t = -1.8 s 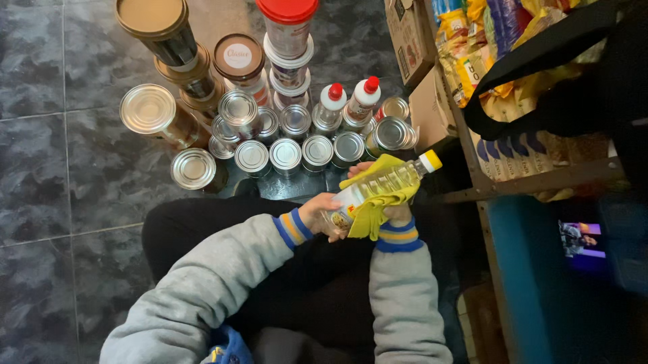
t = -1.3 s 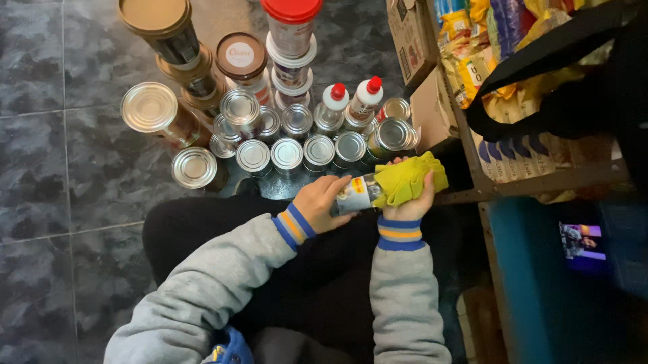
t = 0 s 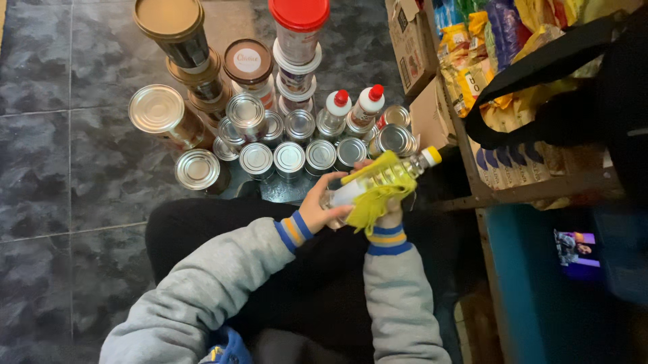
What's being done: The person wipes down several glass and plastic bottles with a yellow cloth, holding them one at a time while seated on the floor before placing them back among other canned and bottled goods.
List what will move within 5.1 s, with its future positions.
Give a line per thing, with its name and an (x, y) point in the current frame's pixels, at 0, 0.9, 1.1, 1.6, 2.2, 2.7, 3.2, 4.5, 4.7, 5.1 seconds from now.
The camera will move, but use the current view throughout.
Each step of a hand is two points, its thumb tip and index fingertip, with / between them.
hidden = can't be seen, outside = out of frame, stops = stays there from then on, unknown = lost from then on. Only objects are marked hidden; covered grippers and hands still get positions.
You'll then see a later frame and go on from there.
clear plastic bottle with yellow cap: (377, 186) (328, 188) (322, 177) (313, 165) (306, 169) (304, 162) (305, 165) (307, 168) (312, 183) (332, 180)
yellow cloth: (381, 190) (338, 222) (327, 217) (330, 199) (326, 224) (325, 200) (325, 222) (326, 221) (317, 231) (326, 214)
left hand: (356, 214)/(350, 178) (337, 175)/(340, 163) (327, 163)/(324, 152) (312, 148)/(306, 139) (303, 143)/(309, 134) (300, 144)/(292, 133) (294, 140)/(300, 129) (302, 142)/(304, 130) (319, 154)/(322, 136) (342, 172)/(334, 152)
right hand: (399, 195)/(376, 160) (339, 236)/(311, 200) (317, 229)/(324, 178) (311, 209)/(341, 162) (328, 226)/(301, 200) (306, 208)/(338, 167) (308, 228)/(321, 187) (307, 220)/(318, 181) (307, 222)/(296, 199) (308, 212)/(324, 176)

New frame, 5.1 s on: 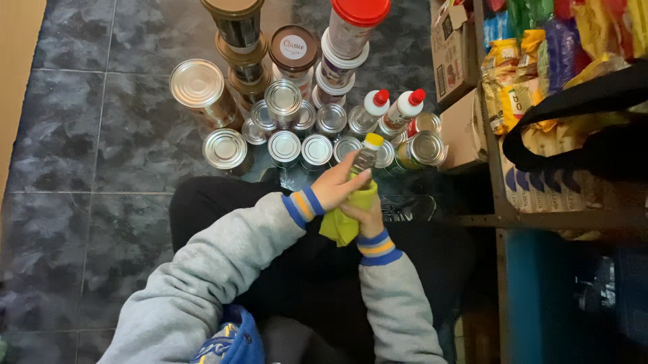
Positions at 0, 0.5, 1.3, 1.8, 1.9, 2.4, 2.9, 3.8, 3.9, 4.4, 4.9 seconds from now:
clear plastic bottle with yellow cap: (359, 179) (415, 185) (413, 191) (414, 191) (412, 191) (413, 191) (413, 190) (415, 191) (415, 195) (411, 188) (404, 202)
yellow cloth: (347, 212) (397, 198) (420, 194) (421, 192) (419, 191) (420, 192) (422, 191) (424, 192) (423, 194) (412, 188) (419, 196)
left hand: (372, 173)/(366, 151) (377, 184)/(378, 197) (383, 211)/(371, 176) (384, 216)/(383, 178) (380, 213)/(383, 179) (378, 201)/(380, 187) (379, 199)/(380, 191) (384, 211)/(383, 185) (377, 190)/(381, 202) (374, 212)/(381, 176) (382, 216)/(385, 210)
right hand: (330, 207)/(350, 173) (406, 207)/(394, 169) (437, 194)/(430, 170) (433, 190)/(428, 168) (431, 187)/(429, 168) (434, 193)/(430, 168) (436, 193)/(433, 166) (437, 192)/(424, 166) (439, 198)/(423, 165) (423, 186)/(422, 166) (458, 201)/(410, 165)

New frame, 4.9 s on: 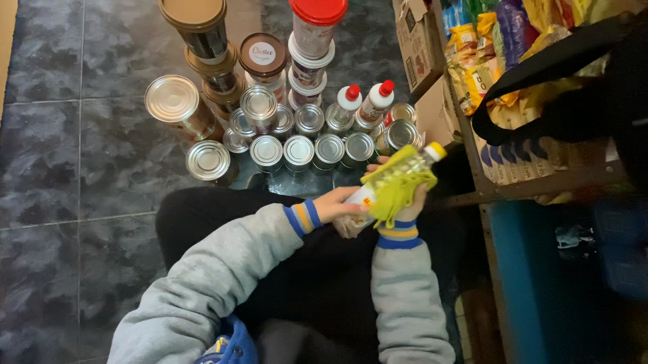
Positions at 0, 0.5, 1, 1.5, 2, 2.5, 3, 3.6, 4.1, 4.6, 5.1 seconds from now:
clear plastic bottle with yellow cap: (386, 191) (379, 189) (378, 186) (379, 185) (377, 185) (377, 185) (378, 195) (377, 184) (374, 207) (374, 189) (381, 206)
yellow cloth: (399, 184) (387, 189) (386, 186) (388, 185) (385, 184) (384, 183) (395, 190) (388, 185) (398, 203) (386, 188) (401, 199)
left hand: (366, 208)/(369, 202) (363, 218)/(361, 201) (369, 218)/(362, 199) (368, 214)/(360, 194) (368, 213)/(360, 193) (368, 213)/(360, 194) (370, 220)/(363, 206) (367, 216)/(351, 192) (364, 222)/(360, 226) (368, 223)/(352, 190) (368, 235)/(365, 225)
right hand: (436, 183)/(387, 156) (434, 174)/(408, 157) (428, 171)/(406, 151) (425, 174)/(409, 148) (419, 169)/(409, 150) (421, 169)/(405, 162) (436, 173)/(407, 147) (426, 178)/(414, 160) (424, 189)/(406, 165) (418, 174)/(409, 169) (433, 188)/(414, 173)

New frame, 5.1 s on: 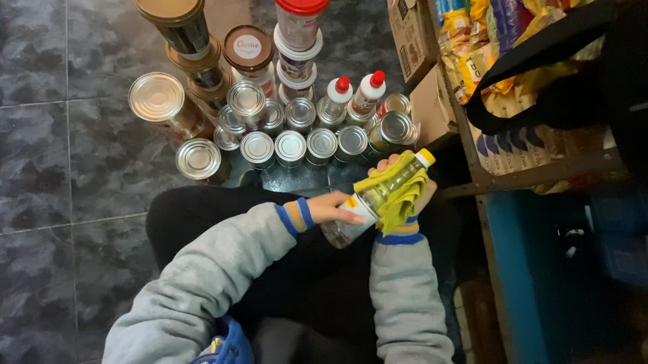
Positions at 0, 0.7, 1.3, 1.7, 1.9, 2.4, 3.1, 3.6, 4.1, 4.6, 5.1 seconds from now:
clear plastic bottle with yellow cap: (375, 199) (371, 185) (365, 192) (365, 180) (368, 179) (369, 201) (365, 187) (364, 195) (364, 195) (362, 201) (361, 185)
yellow cloth: (395, 192) (384, 184) (383, 193) (375, 177) (376, 178) (387, 194) (373, 192) (372, 202) (375, 198) (380, 194) (366, 183)
left hand: (363, 229)/(360, 219) (365, 221)/(355, 189) (352, 219)/(351, 207) (354, 210)/(349, 172) (355, 210)/(346, 168) (348, 208)/(364, 212) (355, 219)/(345, 188) (350, 219)/(344, 193) (351, 229)/(346, 211) (352, 217)/(349, 203) (357, 219)/(346, 188)
right hand: (427, 180)/(408, 165) (415, 168)/(408, 155) (417, 179)/(403, 155) (409, 160)/(394, 151) (406, 166)/(403, 147) (420, 175)/(404, 157) (405, 184)/(399, 157) (404, 192)/(397, 166) (410, 189)/(399, 169) (411, 175)/(401, 158) (393, 168)/(390, 150)

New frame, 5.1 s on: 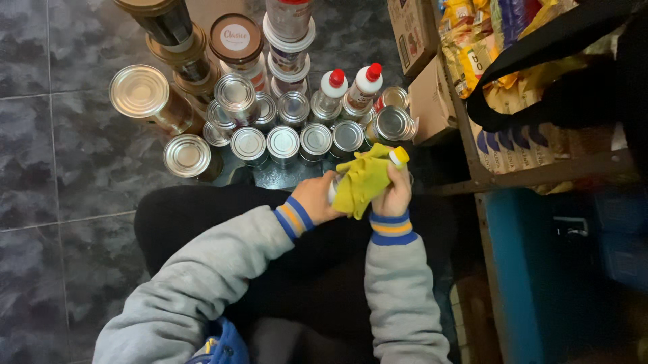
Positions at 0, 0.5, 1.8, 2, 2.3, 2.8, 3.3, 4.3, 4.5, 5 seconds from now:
clear plastic bottle with yellow cap: (357, 182) (352, 207) (353, 188) (352, 206) (355, 183) (364, 197) (350, 162) (364, 181) (364, 178) (365, 208)
yellow cloth: (362, 180) (371, 205) (361, 188) (370, 203) (359, 183) (383, 192) (345, 180) (371, 186) (369, 180) (388, 208)
left hand: (353, 217)/(341, 185) (348, 221)/(353, 219) (348, 216)/(334, 183) (353, 237)/(356, 221) (349, 217)/(330, 182) (345, 235)/(347, 219) (340, 201)/(332, 169) (351, 223)/(345, 197) (337, 211)/(332, 176) (341, 237)/(347, 243)
right hand: (390, 165)/(387, 146) (403, 183)/(387, 164) (390, 168)/(386, 149) (399, 181)/(384, 164) (390, 167)/(383, 148) (416, 171)/(392, 155) (364, 168)/(376, 143) (397, 171)/(377, 151) (396, 163)/(381, 150) (423, 191)/(397, 171)

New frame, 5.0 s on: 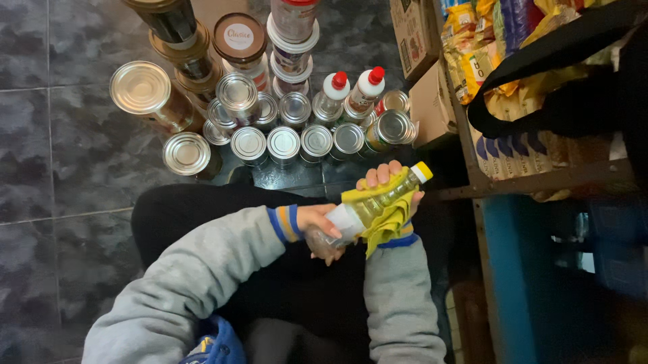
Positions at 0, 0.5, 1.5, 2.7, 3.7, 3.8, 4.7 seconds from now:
clear plastic bottle with yellow cap: (364, 210) (363, 186) (364, 204) (363, 208) (365, 203) (364, 207) (371, 195)
yellow cloth: (387, 210) (370, 184) (382, 200) (386, 205) (379, 205) (381, 208) (388, 192)
left hand: (340, 239)/(346, 244) (352, 225)/(344, 199) (348, 241)/(350, 237) (344, 236)/(351, 242) (347, 238)/(353, 241) (347, 240)/(356, 242) (355, 224)/(359, 209)
right hand: (422, 194)/(397, 173) (395, 165)/(383, 153) (414, 181)/(400, 169) (417, 183)/(399, 170) (406, 187)/(385, 163) (407, 194)/(387, 168) (414, 168)/(389, 160)

